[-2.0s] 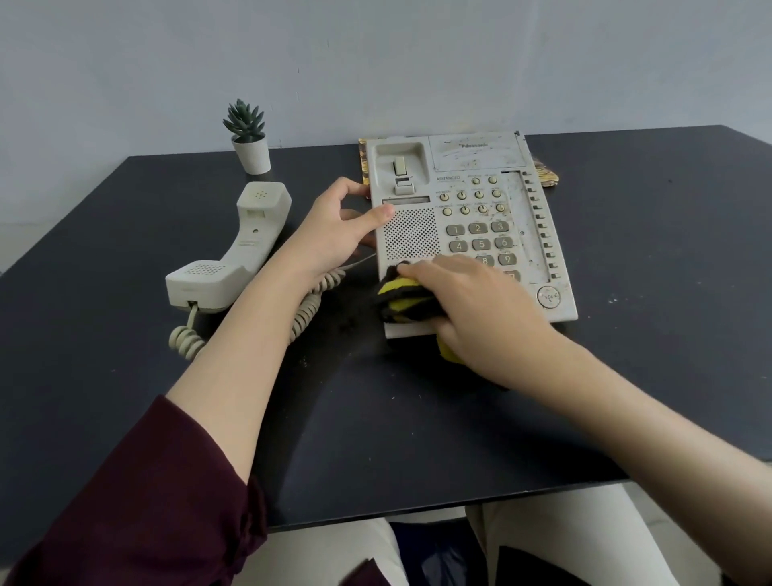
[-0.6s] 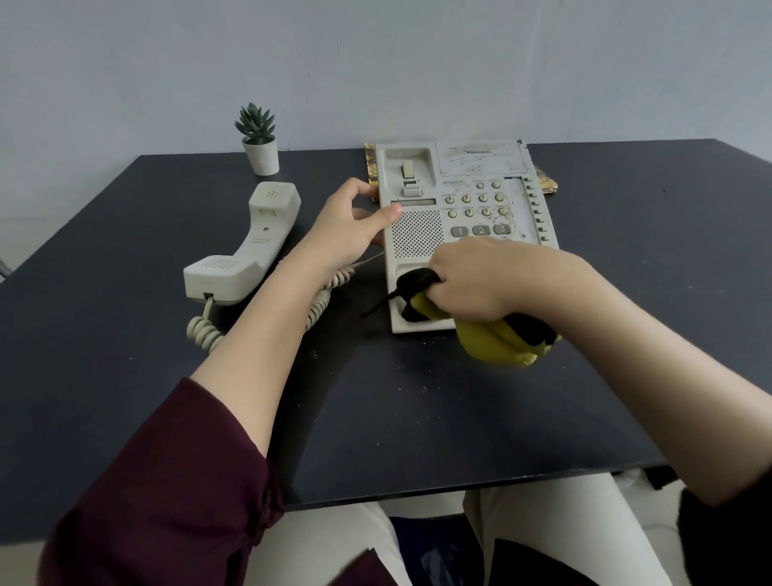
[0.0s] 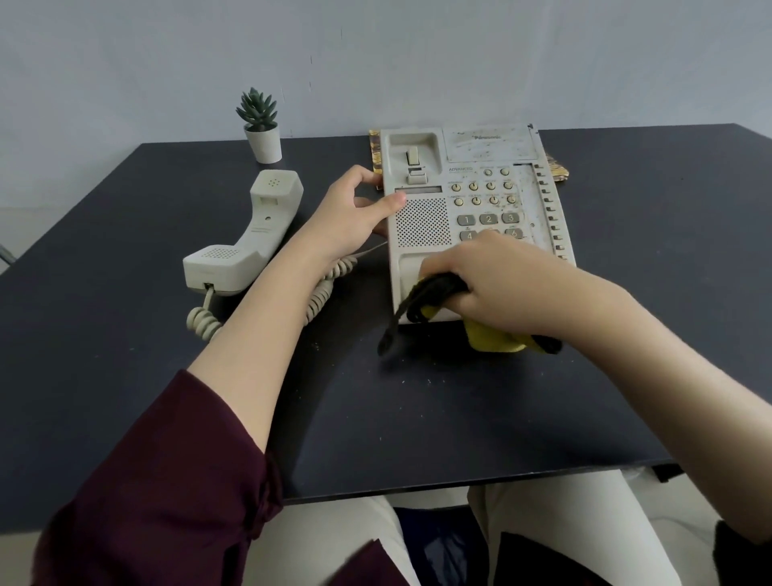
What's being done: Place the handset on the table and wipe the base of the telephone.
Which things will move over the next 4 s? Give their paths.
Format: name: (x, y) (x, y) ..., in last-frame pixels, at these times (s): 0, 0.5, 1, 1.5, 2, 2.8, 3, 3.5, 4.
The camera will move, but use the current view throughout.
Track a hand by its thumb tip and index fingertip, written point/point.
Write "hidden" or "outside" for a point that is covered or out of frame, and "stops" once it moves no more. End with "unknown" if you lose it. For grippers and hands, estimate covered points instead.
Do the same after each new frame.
yellow cloth with black trim: (476, 324) (515, 289) (456, 251) (387, 295) (404, 250) (441, 291) (446, 285) (453, 265) (442, 296)
left hand: (402, 194)/(391, 189) (404, 195)/(384, 180) (433, 229)/(433, 222) (409, 243)/(433, 225) (422, 258)/(429, 229) (456, 287)/(439, 321) (453, 278)/(427, 304) (465, 256)/(434, 294) (449, 278)/(419, 299)
right hand: (433, 289)/(422, 294) (472, 238)/(454, 238) (443, 200)/(421, 204) (395, 219)/(406, 225) (487, 165)/(479, 171) (562, 189)/(538, 197) (565, 193)/(538, 198) (565, 199)/(539, 201) (565, 202)/(539, 203)

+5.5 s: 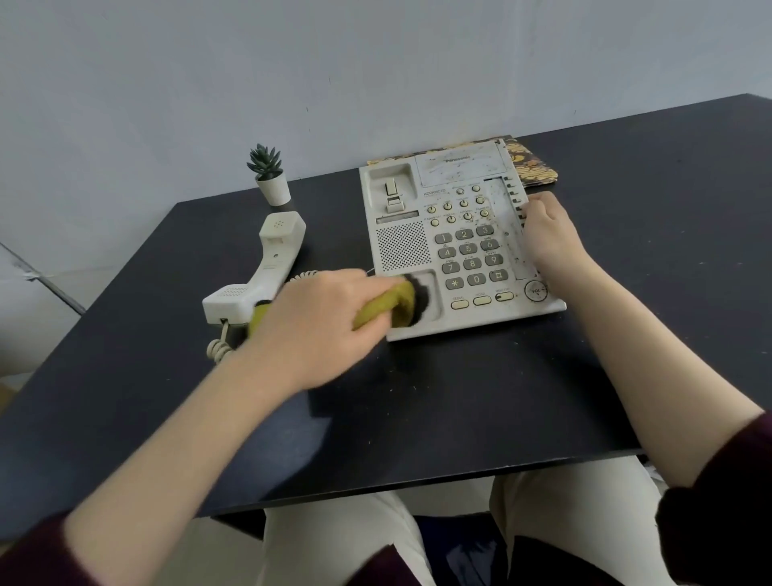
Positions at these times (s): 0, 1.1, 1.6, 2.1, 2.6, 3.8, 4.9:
yellow cloth with black trim: (380, 306) (417, 291) (421, 295) (407, 314) (425, 310) (371, 323) (354, 298)
left hand: (389, 308)/(407, 295) (429, 286)/(433, 250) (430, 292)/(442, 287) (411, 315)/(399, 329) (433, 310)/(447, 304) (385, 321)/(391, 319) (433, 287)/(443, 245)

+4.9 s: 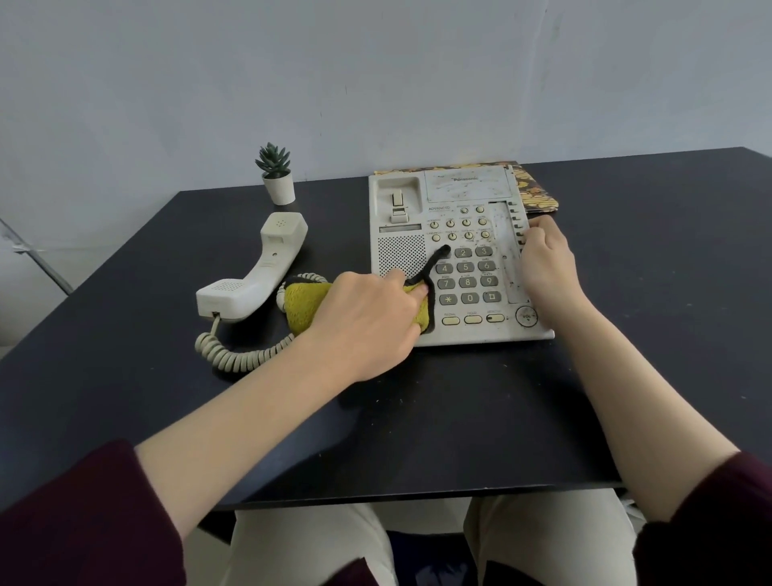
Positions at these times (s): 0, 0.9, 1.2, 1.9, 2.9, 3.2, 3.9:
yellow cloth with black trim: (350, 304) (319, 312) (330, 315) (323, 269) (353, 303) (344, 327) (361, 341)
left hand: (428, 302)/(442, 262) (374, 285)/(363, 236) (385, 286)/(377, 245) (368, 241)/(358, 207) (379, 291)/(375, 253) (369, 308)/(372, 270) (395, 331)/(414, 285)

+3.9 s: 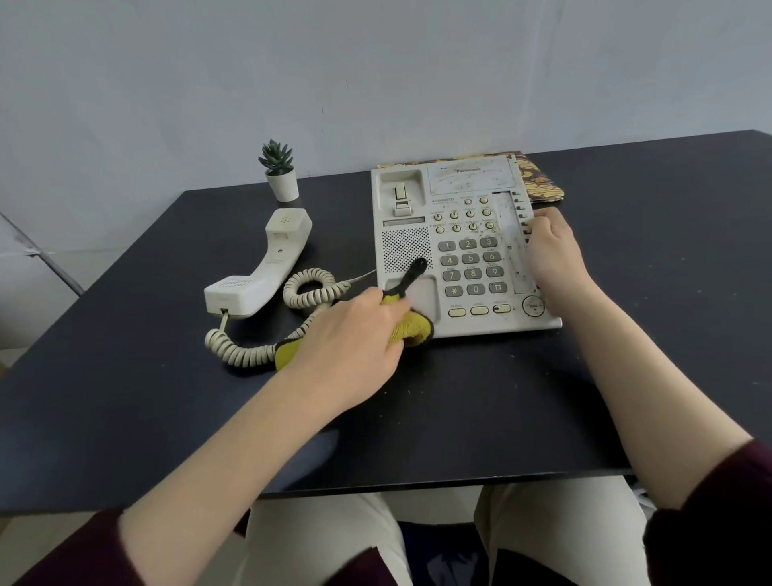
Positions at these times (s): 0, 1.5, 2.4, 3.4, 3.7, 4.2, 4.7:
yellow cloth with black trim: (368, 333) (342, 329) (397, 332) (418, 334) (419, 337) (393, 345) (403, 360)
left hand: (401, 323)/(419, 277) (375, 317)/(389, 264) (406, 285)/(413, 237) (425, 296)/(437, 278) (432, 302)/(432, 321) (409, 317)/(421, 331) (444, 347)/(467, 294)

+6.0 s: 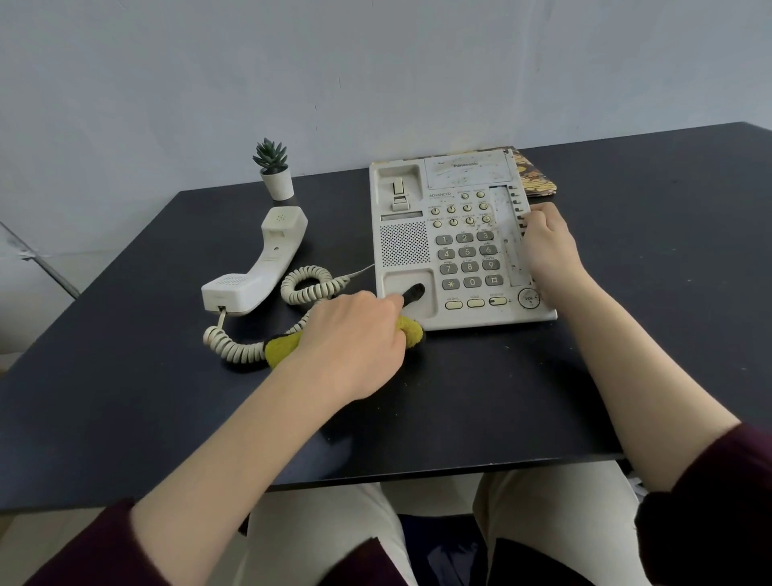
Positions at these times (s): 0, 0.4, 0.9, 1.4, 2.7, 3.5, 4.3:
yellow cloth with black trim: (356, 336) (304, 340) (351, 276) (312, 280) (344, 257) (507, 197) (532, 172)
left hand: (398, 311)/(396, 302) (340, 313)/(366, 285) (377, 256)/(370, 202) (338, 252)/(331, 242) (350, 230)/(363, 201) (524, 135)/(507, 152) (501, 127)/(492, 82)
right hand: (536, 219)/(515, 219) (535, 218)/(514, 219) (536, 219)/(514, 219) (534, 216)/(513, 217) (538, 210)/(533, 203) (499, 170)/(483, 165) (485, 150)/(475, 142)

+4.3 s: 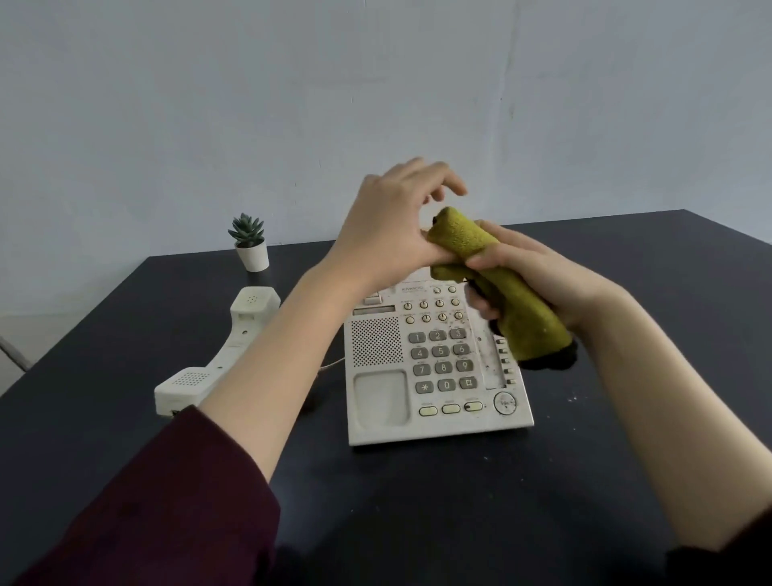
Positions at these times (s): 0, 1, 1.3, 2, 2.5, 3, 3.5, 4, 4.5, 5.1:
yellow cloth with black trim: (504, 288) (422, 279) (442, 259) (435, 264) (445, 290) (407, 282) (449, 291) (429, 278) (443, 315) (505, 282)
left hand: (473, 245)/(464, 200) (338, 285)/(342, 259) (339, 286)/(348, 258) (344, 288)/(346, 261) (339, 291)/(346, 260) (338, 288)/(343, 258) (337, 289)/(340, 260) (337, 289)/(344, 259) (337, 288)/(344, 257) (352, 271)/(347, 246)
right hand: (459, 264)/(449, 252) (390, 270)/(370, 270) (405, 240)/(389, 230) (410, 237)/(389, 228) (408, 251)/(403, 250) (380, 266)/(360, 266) (400, 257)/(395, 253) (396, 245)/(387, 245) (404, 285)/(387, 290) (480, 246)/(463, 238)

